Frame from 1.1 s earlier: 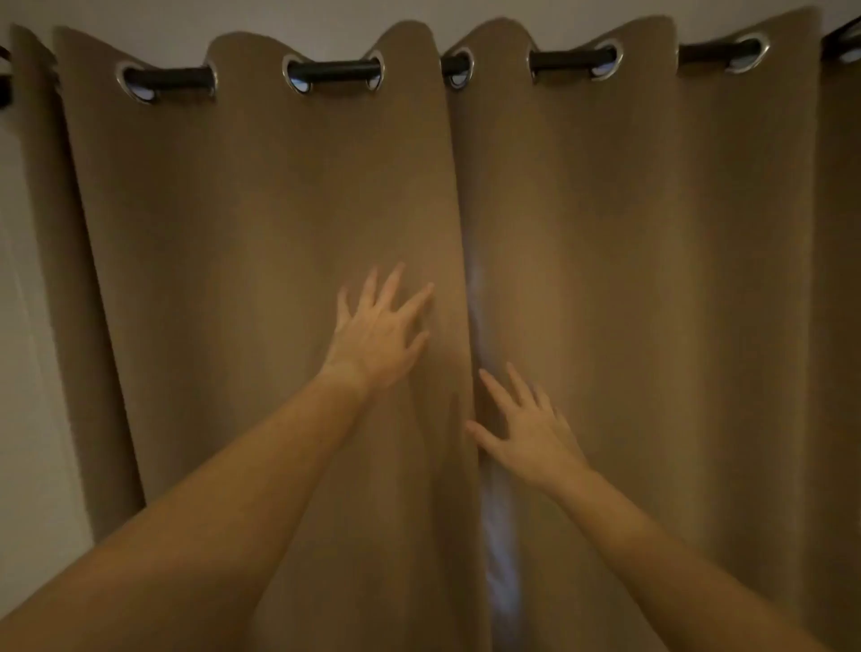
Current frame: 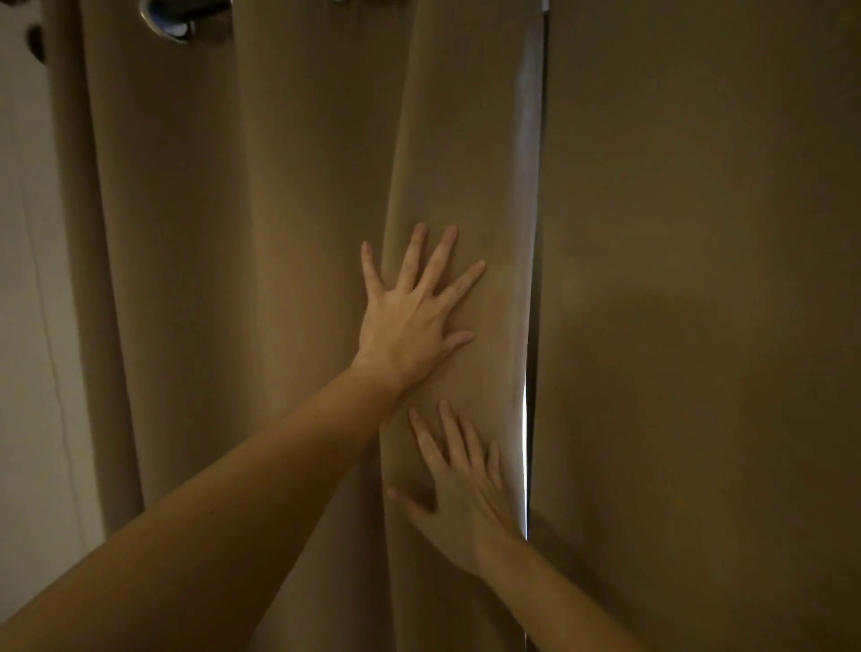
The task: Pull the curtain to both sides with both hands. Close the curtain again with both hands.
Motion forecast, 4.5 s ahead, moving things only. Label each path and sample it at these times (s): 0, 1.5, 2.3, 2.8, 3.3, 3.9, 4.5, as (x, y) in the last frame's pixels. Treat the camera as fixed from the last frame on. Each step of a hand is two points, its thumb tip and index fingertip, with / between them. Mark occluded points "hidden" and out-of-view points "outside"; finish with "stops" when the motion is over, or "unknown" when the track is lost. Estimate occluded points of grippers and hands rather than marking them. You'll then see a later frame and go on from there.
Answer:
tan grommet curtain panel: (316, 316) (156, 313) (113, 317) (104, 323) (116, 337) (115, 350) (115, 350)
left hand: (478, 327)/(479, 253) (186, 313)/(180, 257) (140, 302)/(131, 254) (138, 308)/(131, 261) (181, 314)/(173, 270) (297, 321)/(291, 265) (439, 305)/(428, 240)
right hand: (391, 487)/(420, 407) (103, 440)/(136, 379) (62, 434)/(92, 377) (57, 441)/(92, 385) (115, 472)/(140, 409) (248, 502)/(262, 430) (382, 494)/(399, 424)

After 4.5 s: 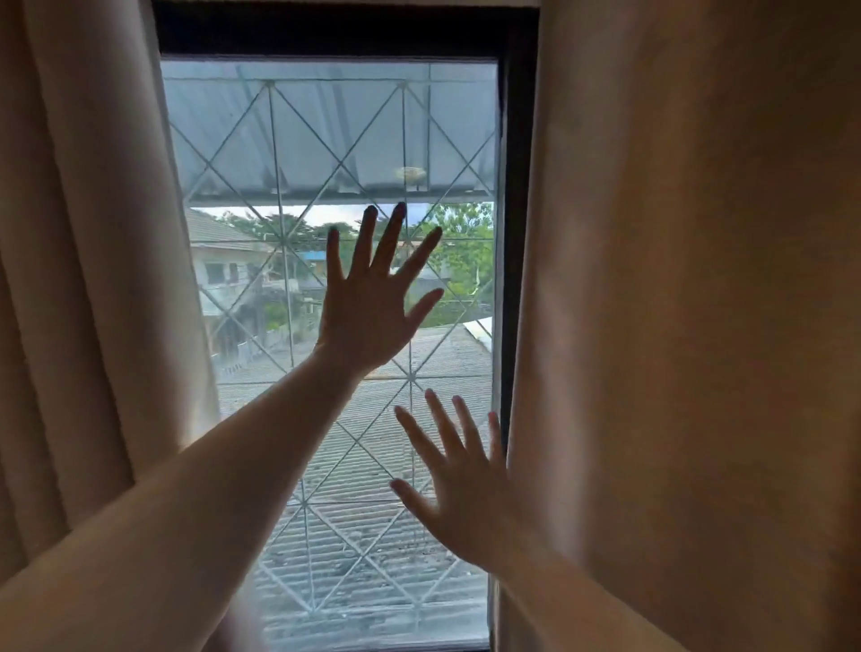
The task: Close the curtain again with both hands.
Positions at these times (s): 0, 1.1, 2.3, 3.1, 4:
tan grommet curtain panel: (693, 323) (696, 313) outside outside outside
left hand: (446, 284)/(434, 218) (631, 267)/(628, 196) (854, 266)/(847, 198) outside outside
right hand: (394, 478)/(405, 406) (544, 412)/(561, 358) (731, 401)/(744, 349) (841, 380)/outside outside

